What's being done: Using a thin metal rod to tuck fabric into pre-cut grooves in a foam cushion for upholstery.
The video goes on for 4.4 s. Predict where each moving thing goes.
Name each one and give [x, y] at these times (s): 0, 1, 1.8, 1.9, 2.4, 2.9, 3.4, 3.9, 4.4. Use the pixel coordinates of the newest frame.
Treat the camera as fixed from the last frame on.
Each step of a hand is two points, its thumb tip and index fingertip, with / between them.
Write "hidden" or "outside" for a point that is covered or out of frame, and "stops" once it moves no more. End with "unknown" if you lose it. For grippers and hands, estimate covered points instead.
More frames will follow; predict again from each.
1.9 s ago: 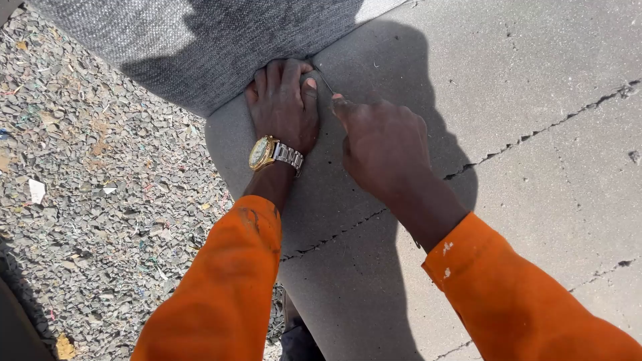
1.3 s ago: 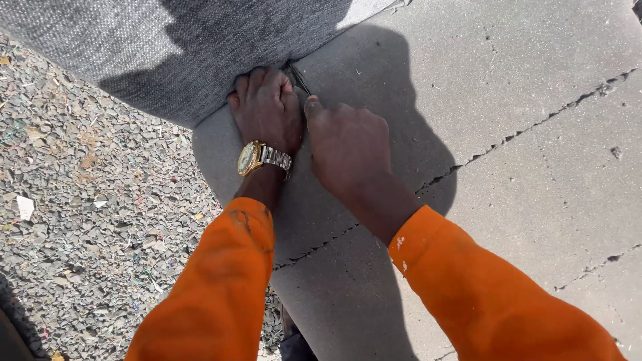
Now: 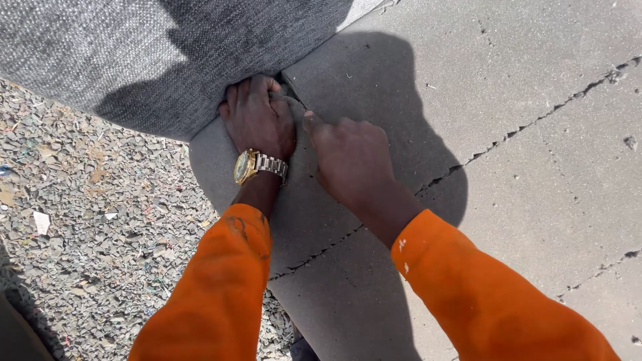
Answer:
long thin metal blade tool: [303, 107] [382, 214] [409, 257] [412, 261] [418, 274] [435, 294] [469, 351] outside outside
left hand: [277, 99]/[274, 93] [299, 94]/[283, 81] [330, 153]/[336, 148] [328, 152]/[335, 149] [339, 168]/[333, 166] [376, 242]/[365, 227] [373, 239]/[362, 226] [413, 286]/[391, 251] outside/[424, 315]
right hand: [332, 141]/[313, 119] [419, 263]/[388, 223] [431, 283]/[437, 299] [432, 286]/[436, 293] [438, 297]/[430, 297] [451, 316]/[442, 310] outside outside outside

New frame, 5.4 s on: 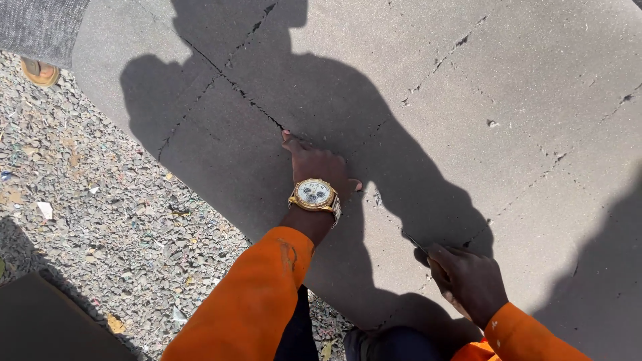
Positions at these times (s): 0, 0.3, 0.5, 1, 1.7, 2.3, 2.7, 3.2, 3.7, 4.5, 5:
long thin metal blade tool: [419, 247] [422, 250] [434, 259] [440, 260] [444, 258] [450, 261] [451, 266] [449, 268] [464, 293] [450, 279] [468, 290]
left hand: [362, 184]/[325, 177] [359, 184]/[322, 175] [359, 184]/[314, 169] [345, 188]/[292, 156] [356, 186]/[311, 163] [356, 179]/[309, 158] [356, 186]/[311, 163] [376, 246]/[344, 180] [397, 303]/[399, 240] [391, 288]/[398, 240] [397, 293]/[399, 238]
right hand: [439, 268]/[432, 260] [437, 258]/[437, 265] [456, 273]/[457, 281] [453, 262]/[469, 268] [457, 251]/[478, 260] [457, 251]/[479, 259] [457, 246]/[479, 257] [463, 228]/[462, 245] [479, 318]/[485, 313] [477, 303]/[473, 306] [496, 314]/[484, 308]

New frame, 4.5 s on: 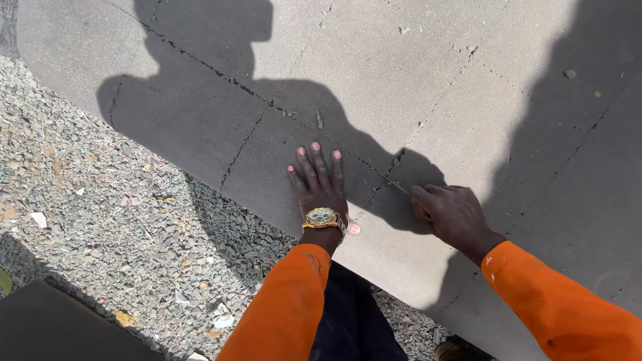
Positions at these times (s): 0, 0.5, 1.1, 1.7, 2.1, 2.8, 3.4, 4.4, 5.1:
long thin metal blade tool: [398, 187] [418, 196] [426, 202] [445, 214] [454, 218] [495, 240] [496, 244] [540, 271] [587, 295]
left hand: [341, 200]/[337, 152] [351, 208]/[339, 151] [359, 234]/[336, 155] [408, 256]/[372, 196] [407, 256]/[371, 195] [407, 252]/[370, 193] [405, 250]/[367, 194] [522, 321]/[480, 266] [514, 313]/[472, 262]
right hand: [424, 202]/[421, 206] [445, 211]/[434, 209] [450, 214]/[441, 215] [471, 228]/[475, 232] [493, 237]/[489, 239] [533, 256]/[535, 267] [513, 251]/[523, 261] [553, 277]/[571, 287] [620, 319]/[628, 324]

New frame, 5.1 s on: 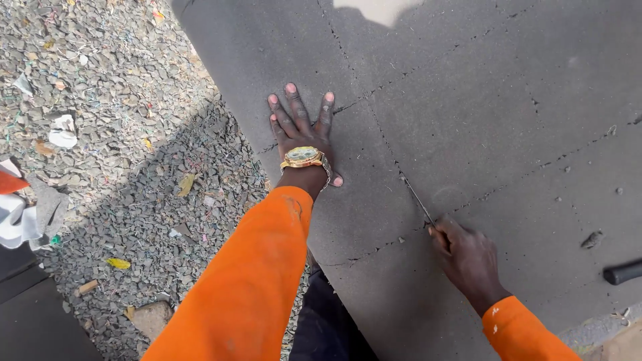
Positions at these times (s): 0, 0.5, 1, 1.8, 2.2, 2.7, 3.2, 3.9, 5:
long thin metal blade tool: [420, 204] [432, 226] [438, 243] [447, 259] [464, 292] [482, 323] [490, 342] [494, 356] outside
left hand: [342, 185]/[326, 95] [340, 185]/[327, 96] [340, 184]/[328, 96] [401, 276]/[381, 222] [402, 270]/[380, 231] [434, 316]/[393, 260] [432, 312]/[392, 260] [430, 311]/[390, 257] [429, 305]/[391, 259]
right hand: [436, 235]/[440, 241] [447, 256]/[453, 264] [451, 270]/[462, 281] [454, 273]/[465, 290] [477, 316]/[485, 326] [494, 344]/[504, 358] outside outside outside

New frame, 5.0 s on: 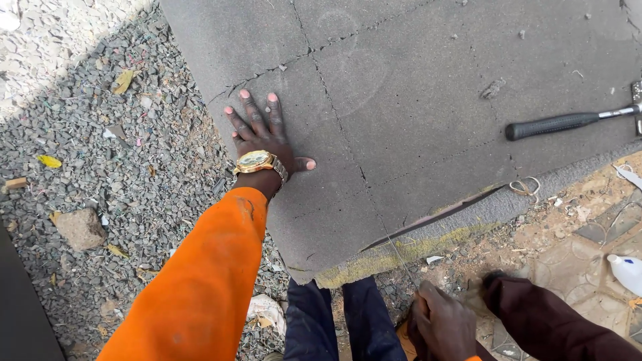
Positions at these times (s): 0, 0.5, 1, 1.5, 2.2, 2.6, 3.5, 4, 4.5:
long thin metal blade tool: [406, 269] [412, 255] [420, 237] [374, 87] outside outside outside outside outside
left hand: [317, 165]/[270, 96] [319, 164]/[272, 94] [318, 164]/[273, 97] [317, 168]/[274, 101] outside outside outside outside outside

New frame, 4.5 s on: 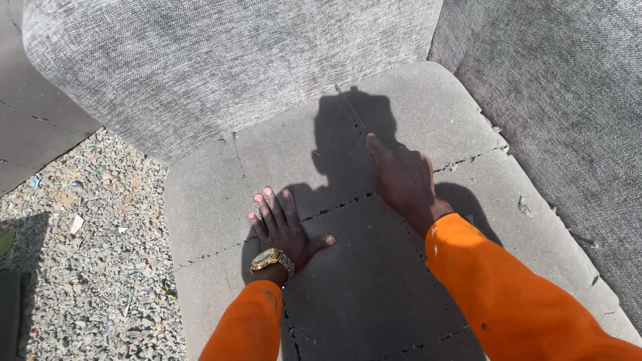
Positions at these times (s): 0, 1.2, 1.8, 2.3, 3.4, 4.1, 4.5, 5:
long thin metal blade tool: [355, 113] [356, 123] [351, 114] [359, 133] [378, 174] [387, 193] hidden hidden
left hand: [336, 242]/[285, 191] [337, 244]/[284, 192] [337, 244]/[285, 192] [337, 241]/[284, 190] [336, 241]/[284, 191] [335, 237]/[283, 188] [336, 236]/[284, 190] [419, 327]/[373, 254]
right hand: [382, 162]/[371, 140] [380, 159]/[371, 146] [370, 134]/[354, 123] [382, 162]/[368, 146] [397, 203]/[386, 182] [405, 218]/[391, 204] [413, 246]/[401, 222] [423, 271]/[421, 247]

